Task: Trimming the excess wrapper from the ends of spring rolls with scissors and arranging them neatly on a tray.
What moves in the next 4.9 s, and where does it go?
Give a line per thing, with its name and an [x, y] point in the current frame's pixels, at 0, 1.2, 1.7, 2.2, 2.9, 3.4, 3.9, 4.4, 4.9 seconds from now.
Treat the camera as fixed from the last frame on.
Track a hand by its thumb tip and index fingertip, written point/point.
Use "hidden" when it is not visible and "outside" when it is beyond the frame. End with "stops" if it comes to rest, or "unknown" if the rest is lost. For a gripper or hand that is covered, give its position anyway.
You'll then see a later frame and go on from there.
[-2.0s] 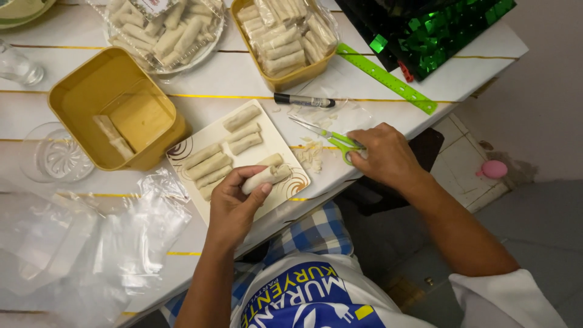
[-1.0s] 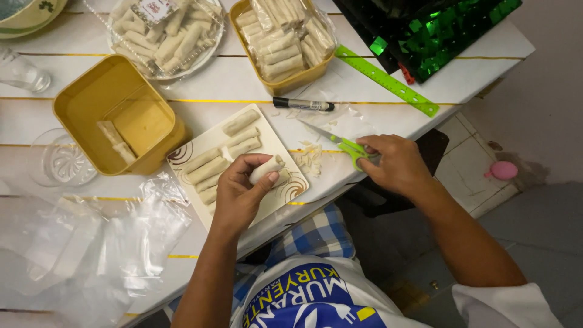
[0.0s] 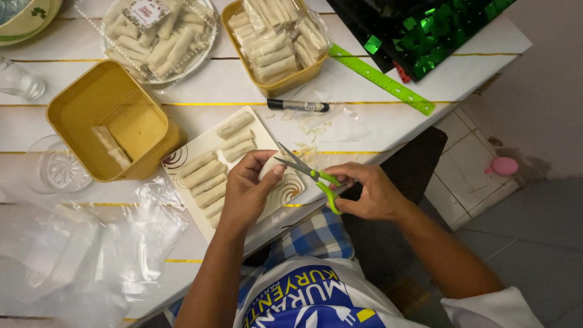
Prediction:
green-handled scissors: [315, 177] [318, 175] [319, 175] [321, 176] [323, 178] [320, 180] [319, 180] [320, 181] [332, 159]
uncooked spring roll: [271, 168] [277, 167] [281, 167] [282, 166] [280, 165] [281, 168] [282, 172] [281, 172] [277, 171]
left hand: [282, 167]/[278, 154] [292, 168]/[289, 154] [294, 168]/[292, 154] [295, 167]/[293, 156] [291, 169]/[290, 155] [293, 171]/[290, 158] [296, 175]/[295, 163] [296, 178]/[294, 163] [288, 174]/[288, 160]
right hand: [331, 203]/[325, 173] [333, 201]/[327, 171] [339, 200]/[330, 172] [340, 199]/[331, 173] [338, 209]/[331, 180] [335, 207]/[326, 179] [335, 208]/[328, 181] [337, 208]/[329, 181] [351, 185]/[350, 158]

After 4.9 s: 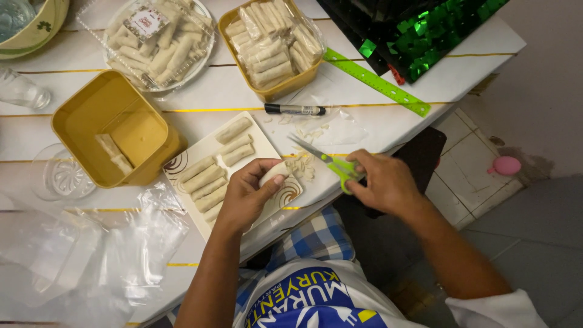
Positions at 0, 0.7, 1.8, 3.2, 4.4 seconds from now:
green-handled scissors: [329, 161] [326, 144] [326, 144] [326, 139] [337, 147]
uncooked spring roll: [274, 174] [271, 185] [261, 221] [237, 227] [246, 244]
left hand: [285, 177]/[285, 162] [274, 186]/[279, 176] [273, 226]/[271, 205] [247, 230]/[241, 212] [251, 245]/[252, 226]
right hand: [348, 187]/[347, 160] [303, 183]/[298, 164] [271, 221]/[271, 201] [350, 151]/[348, 135] [352, 179]/[352, 152]

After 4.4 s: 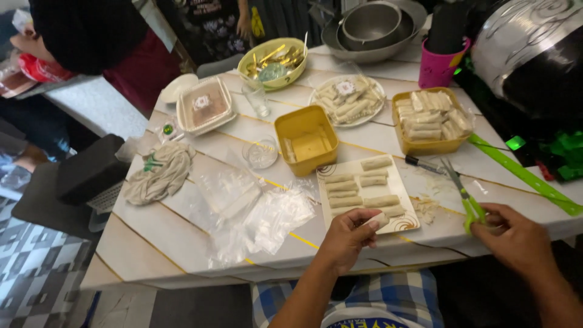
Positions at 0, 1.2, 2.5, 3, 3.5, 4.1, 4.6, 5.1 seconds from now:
green-handled scissors: [465, 197] [449, 227] [430, 242] [428, 241] [429, 241] [437, 229] [440, 225] [446, 221]
uncooked spring roll: [373, 223] [386, 207] [392, 209] [400, 213] [404, 211] [415, 197] [420, 193] [417, 189]
left hand: [378, 223]/[380, 215] [390, 206]/[393, 198] [395, 210]/[398, 202] [405, 214]/[406, 206] [410, 211]/[410, 204] [423, 198]/[424, 195] [428, 192]/[429, 191] [425, 188]/[425, 185]
right hand: [474, 227]/[480, 207] [449, 261]/[450, 237] [431, 278]/[434, 248] [434, 274]/[433, 246] [433, 271]/[434, 247] [433, 255]/[435, 236] [434, 249]/[435, 233] [440, 247]/[442, 230]

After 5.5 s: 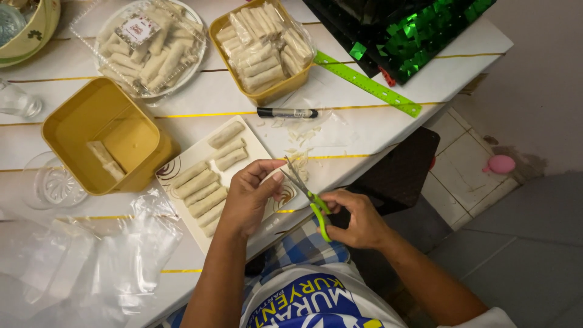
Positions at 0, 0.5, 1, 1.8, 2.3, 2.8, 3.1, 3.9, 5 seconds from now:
green-handled scissors: [312, 199] [311, 198] [311, 199] [322, 165] [321, 140] stops
uncooked spring roll: [273, 179] [274, 181] [274, 182] [269, 175] [263, 190] [255, 196] [253, 210] [229, 227] [233, 232]
left hand: [281, 174]/[283, 165] [285, 178]/[287, 168] [286, 177]/[286, 171] [270, 173]/[273, 164] [270, 195]/[267, 177] [261, 201]/[255, 180] [264, 213]/[259, 195] [236, 233]/[230, 216] [244, 248]/[231, 217]
right hand: [321, 230]/[318, 200] [324, 228]/[318, 200] [323, 225]/[318, 201] [331, 195]/[333, 171] [345, 154]/[338, 137] [327, 165]/[314, 141] [263, 222]/[252, 195] [238, 237]/[232, 216] [242, 233]/[239, 215]

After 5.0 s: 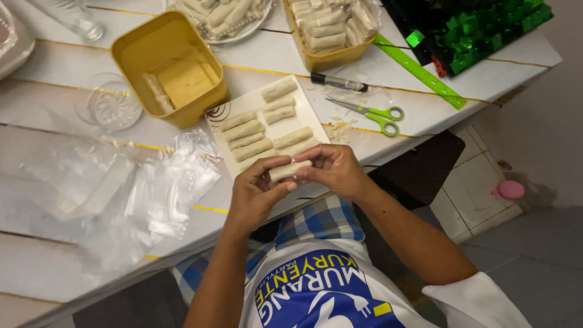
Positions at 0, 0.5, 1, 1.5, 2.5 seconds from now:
uncooked spring roll: [290, 170] [284, 174] [284, 171] [286, 174] [288, 184]
left hand: [300, 184]/[291, 155] [287, 177]/[283, 163] [290, 177]/[285, 161] [286, 175]/[285, 165] [288, 184]/[285, 173]
right hand: [297, 174]/[295, 158] [293, 177]/[291, 163] [295, 182]/[293, 159] [295, 184]/[295, 163] [301, 194]/[300, 168]

